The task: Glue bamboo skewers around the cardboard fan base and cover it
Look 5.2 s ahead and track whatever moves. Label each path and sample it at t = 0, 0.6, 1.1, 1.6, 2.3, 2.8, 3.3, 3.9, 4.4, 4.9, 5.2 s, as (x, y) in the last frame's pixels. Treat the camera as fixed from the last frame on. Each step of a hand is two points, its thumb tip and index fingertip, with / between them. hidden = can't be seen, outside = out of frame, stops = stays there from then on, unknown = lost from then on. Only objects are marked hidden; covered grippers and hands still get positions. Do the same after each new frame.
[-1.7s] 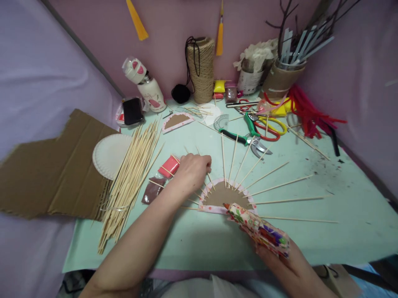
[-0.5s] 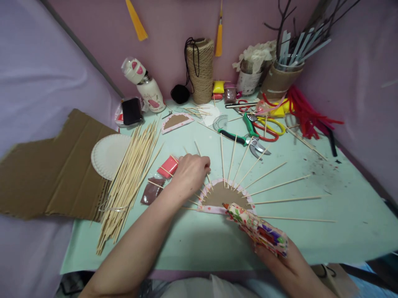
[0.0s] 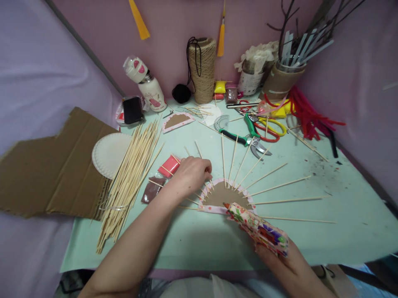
floral hot glue gun: (261, 229) (261, 230) (260, 230) (260, 230) (260, 230) (260, 230) (274, 244) hidden (355, 184) (323, 206) (323, 206)
left hand: (207, 174)/(209, 177) (209, 175)/(208, 175) (209, 176)/(208, 174) (210, 177)/(208, 174) (210, 177)/(209, 174) (200, 164)/(202, 160) (177, 145)/(183, 143) (182, 144)/(181, 146) stops
right hand: (253, 241)/(237, 214) (254, 243)/(238, 216) (255, 242)/(241, 221) (254, 242)/(241, 220) (253, 242)/(240, 220) (254, 243)/(240, 217) (267, 251)/(254, 221) (384, 220)/(377, 235) (337, 180)/(344, 175) unknown

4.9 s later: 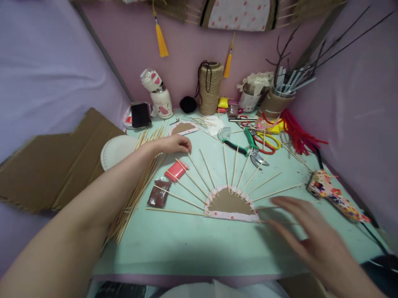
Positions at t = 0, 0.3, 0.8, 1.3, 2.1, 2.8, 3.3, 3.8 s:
green-handled pruning shears: (250, 151) (250, 151) (250, 151) (250, 151) (252, 138) (207, 125) (200, 137) (198, 140)

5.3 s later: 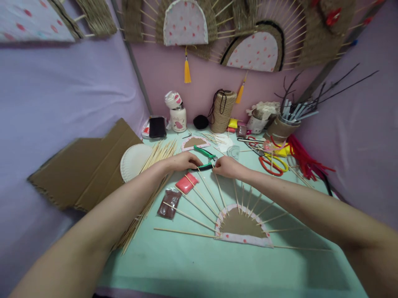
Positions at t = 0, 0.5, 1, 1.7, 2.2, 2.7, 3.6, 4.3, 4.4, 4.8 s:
left hand: (196, 169)/(203, 168) (197, 159)/(201, 157) (208, 190)/(212, 188) (225, 198)/(225, 199) (226, 198)/(223, 201) (226, 199)/(221, 202) (226, 201)/(221, 202) (226, 201)/(221, 202) (226, 201)/(221, 203) (231, 201)/(226, 201)
right hand: (212, 171)/(215, 169) (230, 171)/(238, 178) (262, 228)/(262, 235) (255, 249)/(249, 247) (254, 250)/(250, 246) (256, 248)/(251, 245) (255, 248)/(250, 246) stops

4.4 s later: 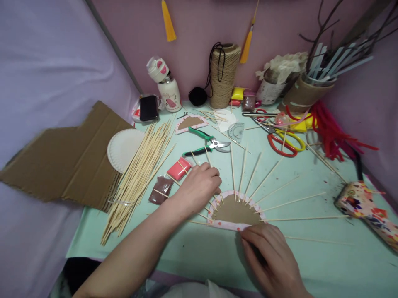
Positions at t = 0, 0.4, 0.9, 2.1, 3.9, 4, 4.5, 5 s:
left hand: (220, 188)/(215, 189) (223, 190)/(219, 188) (170, 162)/(173, 162) (169, 161)/(172, 162) (212, 147)/(215, 150) (212, 154)/(215, 158) (215, 160)/(214, 165) (226, 168)/(219, 168)

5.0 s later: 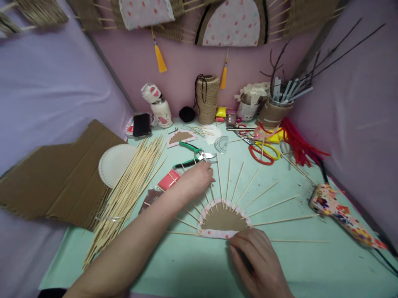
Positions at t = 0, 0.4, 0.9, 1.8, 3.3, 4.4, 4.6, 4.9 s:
floral hot glue gun: (340, 211) (340, 211) (340, 211) (340, 211) (336, 205) outside outside (267, 217)
bamboo skewer: (211, 190) (211, 190) (211, 189) (212, 190) (174, 205) (176, 174) stops
left hand: (213, 178)/(208, 178) (214, 179)/(208, 177) (214, 180)/(209, 179) (215, 180)/(208, 179) (190, 168)/(188, 162) (176, 162)/(163, 154) (178, 165)/(164, 155) (177, 166)/(164, 156)
right hand: (234, 246)/(230, 246) (236, 247)/(231, 249) (236, 246)/(231, 249) (235, 247)/(231, 250) (338, 217)/(343, 206) outside (355, 208)/(372, 219) (266, 237)/(277, 257)

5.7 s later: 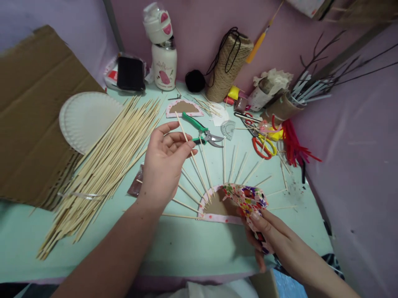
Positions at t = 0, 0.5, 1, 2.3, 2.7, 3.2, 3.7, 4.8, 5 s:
floral hot glue gun: (249, 203) (244, 203) (241, 208) (374, 223) (333, 197) (369, 208) stops
bamboo skewer: (193, 158) (191, 153) (189, 154) (207, 162) (224, 170) (217, 168) (215, 167) stops
left hand: (195, 142)/(179, 126) (193, 142)/(178, 126) (191, 141)/(176, 126) (212, 149)/(196, 126) (234, 152)/(229, 123) (222, 150)/(221, 128) (218, 150)/(220, 129) (215, 155)/(218, 135) (214, 155)/(217, 136)
right hand: (249, 212)/(251, 233) (247, 212)/(251, 234) (246, 214)/(253, 238) (337, 225)/(334, 211) (308, 196)/(315, 192) (305, 204)/(311, 191) (284, 204)/(288, 193) (230, 237)/(225, 219) (230, 237)/(224, 219)

